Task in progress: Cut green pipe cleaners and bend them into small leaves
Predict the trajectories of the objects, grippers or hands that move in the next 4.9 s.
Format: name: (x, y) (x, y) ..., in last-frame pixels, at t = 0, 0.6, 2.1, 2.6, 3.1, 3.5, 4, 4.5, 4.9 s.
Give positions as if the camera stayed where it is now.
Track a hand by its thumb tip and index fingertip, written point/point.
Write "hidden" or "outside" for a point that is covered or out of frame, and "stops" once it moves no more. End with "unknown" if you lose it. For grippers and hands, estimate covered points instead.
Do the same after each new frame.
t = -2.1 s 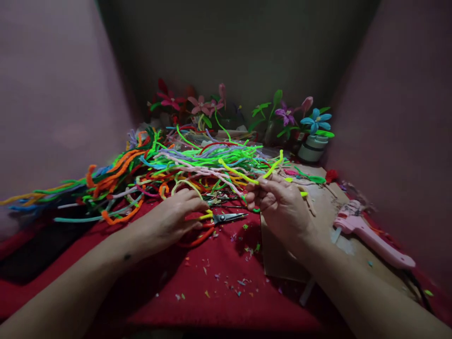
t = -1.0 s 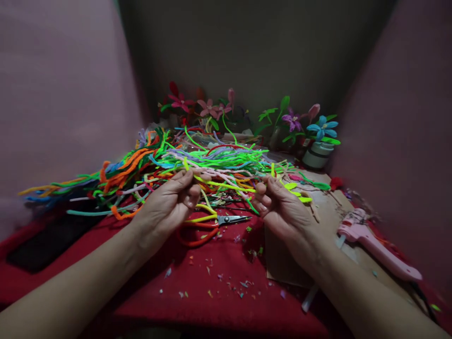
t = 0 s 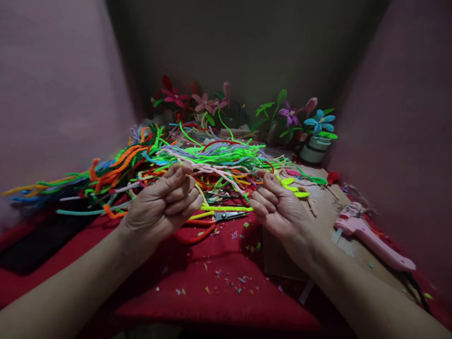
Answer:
neon yellow-green pipe cleaner: (225, 209) (229, 195) (225, 209) (223, 207) (223, 208) (239, 198) (249, 187) (244, 193) (243, 194)
scissors with red and yellow handles: (213, 218) (213, 218) (213, 218) (213, 218) (213, 218) (215, 219) (212, 199) (215, 203) (215, 203)
left hand: (187, 174)/(186, 176) (184, 168)/(185, 167) (220, 212)/(225, 212) (219, 213)/(221, 219) (198, 190)/(205, 193) (196, 218)/(200, 223) (202, 213)/(200, 213) (204, 216)/(204, 217) (199, 214)/(203, 216)
right hand: (263, 171)/(264, 177) (282, 167)/(275, 163) (233, 216)/(226, 214) (233, 219)/(226, 211) (235, 218)/(230, 216) (247, 207)/(240, 201) (255, 199)/(249, 192) (249, 205)/(242, 198) (247, 204)/(241, 201)

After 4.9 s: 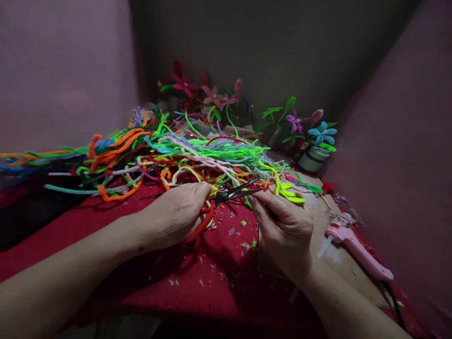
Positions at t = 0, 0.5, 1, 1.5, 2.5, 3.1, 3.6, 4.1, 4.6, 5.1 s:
neon yellow-green pipe cleaner: (249, 192) (246, 194) (245, 192) (242, 188) (237, 182) (223, 174) (206, 163) (220, 168) (240, 183) (243, 196)
scissors with red and yellow handles: (216, 198) (215, 197) (208, 193) (211, 197) (220, 211) stops
left hand: (200, 207)/(203, 209) (200, 199)/(202, 207) (193, 200)/(190, 200) (242, 198)/(233, 216) (233, 170)/(237, 170) (201, 147)/(196, 146) (162, 127)/(154, 124) (213, 159)/(217, 159) (241, 181)/(242, 180) (245, 186)/(240, 184)
right hand: (252, 202)/(247, 199) (251, 202)/(248, 203) (251, 203)/(247, 195) (242, 209)/(237, 208) (248, 199)/(241, 202) (249, 197)/(251, 215) (248, 194)/(253, 211) (251, 190)/(248, 197) (252, 188)/(245, 187) (249, 187)/(247, 199)

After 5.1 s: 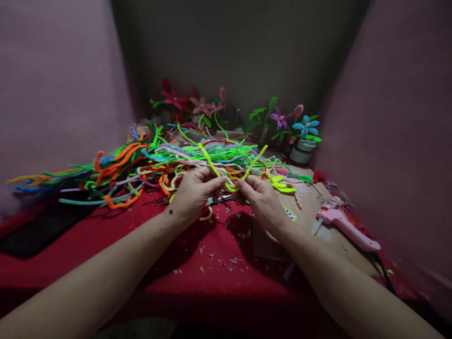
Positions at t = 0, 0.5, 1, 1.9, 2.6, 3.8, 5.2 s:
neon yellow-green pipe cleaner: (232, 189) (233, 178) (224, 179) (223, 172) (220, 173) (218, 165) (224, 179)
right hand: (236, 180)/(237, 192) (227, 188)/(230, 207) (231, 191)/(226, 196) (235, 186)/(240, 193) (226, 196)/(227, 199) (231, 195)/(234, 191) (227, 192)/(230, 203)

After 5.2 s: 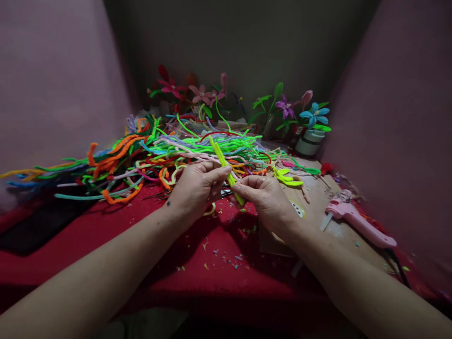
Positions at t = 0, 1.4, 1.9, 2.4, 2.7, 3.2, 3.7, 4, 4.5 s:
neon yellow-green pipe cleaner: (227, 171) (237, 177) (221, 164) (229, 168) (229, 178) (237, 153) (233, 183) (234, 184) (233, 180)
left hand: (236, 172)/(227, 177) (234, 184)/(238, 190) (226, 167)/(219, 170) (228, 169)/(234, 171) (228, 173)/(227, 179) (239, 167)/(230, 173) (239, 173)/(233, 176) (236, 179)/(230, 184) (234, 169)/(231, 173)
right hand: (231, 186)/(235, 198) (239, 190)/(244, 197) (234, 168)/(233, 179) (234, 175)/(230, 176) (233, 179)/(229, 181) (237, 173)/(233, 180) (237, 165)/(235, 173) (237, 166)/(234, 176) (232, 174)/(231, 184)

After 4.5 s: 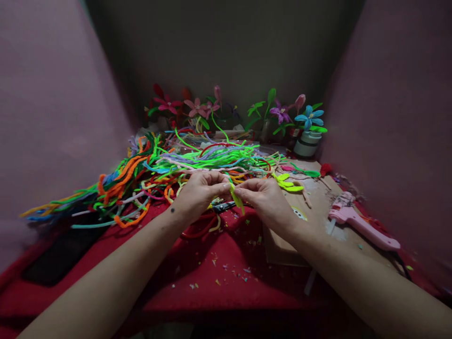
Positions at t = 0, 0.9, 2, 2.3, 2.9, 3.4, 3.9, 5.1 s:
neon yellow-green pipe cleaner: (236, 198) (235, 200) (232, 192) (232, 194) (231, 202) (232, 203) (243, 181) (237, 181)
left hand: (236, 187)/(233, 191) (236, 188)/(232, 190) (233, 183)/(228, 190) (233, 186)/(228, 199) (233, 191)/(222, 201) (234, 186)/(230, 194) (237, 199)/(244, 201) (232, 191)/(231, 199)
right hand: (234, 192)/(234, 201) (229, 198)/(232, 205) (230, 202)/(234, 212) (226, 202)/(230, 213) (226, 195)/(225, 207) (226, 199)/(229, 204) (239, 187)/(243, 188) (237, 188)/(240, 193)

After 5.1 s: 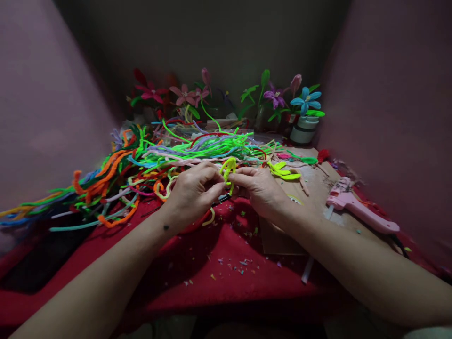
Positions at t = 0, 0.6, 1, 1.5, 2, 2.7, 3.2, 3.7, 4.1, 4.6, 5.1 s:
neon yellow-green pipe cleaner: (229, 170) (228, 173) (229, 176) (230, 175) (231, 175) (231, 174) (231, 169) (230, 174) (229, 174) (232, 175) (230, 181)
left hand: (223, 182)/(223, 190) (217, 183)/(218, 192) (220, 188)/(222, 192) (221, 189)/(223, 193) (224, 191)/(224, 196) (226, 189)/(223, 195) (226, 191)/(232, 179) (229, 189)/(228, 168) (229, 190)/(230, 163) (229, 192)/(227, 160) (228, 202)/(236, 179)
right hand: (229, 178)/(232, 184) (230, 184)/(237, 192) (230, 187)/(231, 190) (230, 186)/(233, 189) (231, 188)/(232, 191) (231, 188)/(232, 189) (227, 178)/(230, 183) (228, 184)/(230, 190) (227, 182)/(228, 187) (225, 179)/(228, 176) (227, 187)/(229, 184)

